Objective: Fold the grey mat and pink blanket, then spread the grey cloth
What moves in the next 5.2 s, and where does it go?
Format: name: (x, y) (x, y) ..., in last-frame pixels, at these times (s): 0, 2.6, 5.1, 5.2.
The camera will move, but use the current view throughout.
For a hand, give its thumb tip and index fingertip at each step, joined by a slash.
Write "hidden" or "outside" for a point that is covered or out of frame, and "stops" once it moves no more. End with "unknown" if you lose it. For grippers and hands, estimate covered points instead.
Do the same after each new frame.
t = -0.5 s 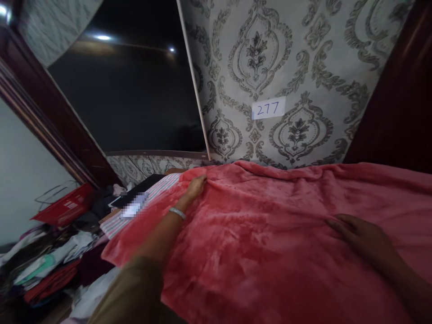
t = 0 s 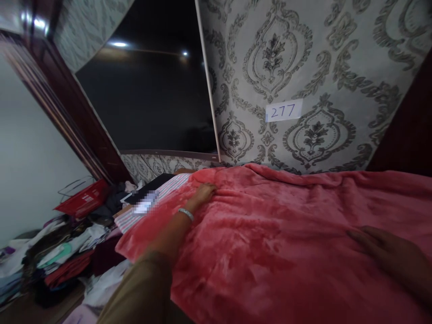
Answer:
pink fleece blanket: (297, 238) (319, 270) outside (379, 320)
left hand: (213, 192)/(217, 192) (172, 197)/(175, 192) (157, 203)/(158, 204) (136, 179)/(141, 178)

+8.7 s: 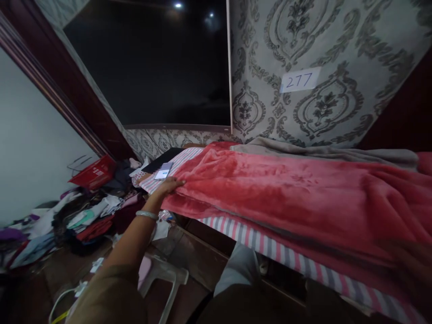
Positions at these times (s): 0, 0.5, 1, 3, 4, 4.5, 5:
pink fleece blanket: (317, 198) (316, 196) (325, 199) (357, 201) (415, 161) (385, 155) (310, 190)
left hand: (187, 182)/(179, 183) (188, 186)/(184, 190) (187, 185)/(182, 189) (182, 165)/(182, 161) (171, 139)/(172, 129) (190, 106)/(187, 100) (172, 167)/(170, 164)

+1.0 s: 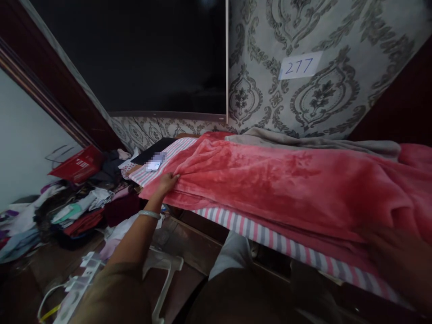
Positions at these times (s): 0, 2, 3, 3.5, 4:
pink fleece blanket: (317, 189) (347, 190) (411, 150) (382, 145) (305, 181)
left hand: (180, 177)/(174, 182) (174, 157)/(175, 152) (162, 126)/(162, 115) (183, 90)/(180, 82) (163, 158)/(162, 155)
right hand: (365, 242)/(350, 236) (363, 229)/(352, 224) unknown

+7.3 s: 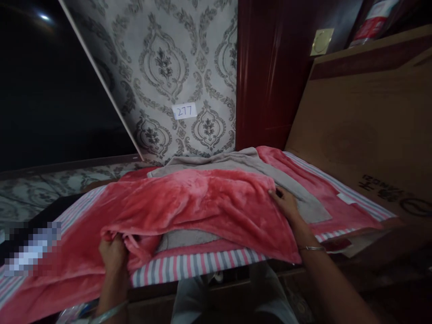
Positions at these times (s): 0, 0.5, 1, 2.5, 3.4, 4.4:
pink fleece blanket: (196, 202) (196, 205) (183, 205) (174, 205) (175, 207) (177, 209)
left hand: (121, 232)/(122, 232) (120, 233)/(120, 234) (133, 237)/(107, 231) (231, 193)/(232, 181) (236, 180)/(233, 179) (248, 220)/(253, 220)
right hand: (269, 191)/(268, 193) (270, 192)/(270, 193) (244, 209)/(241, 205) (262, 157)/(261, 157) (275, 208)/(272, 207) (276, 224)/(278, 208)

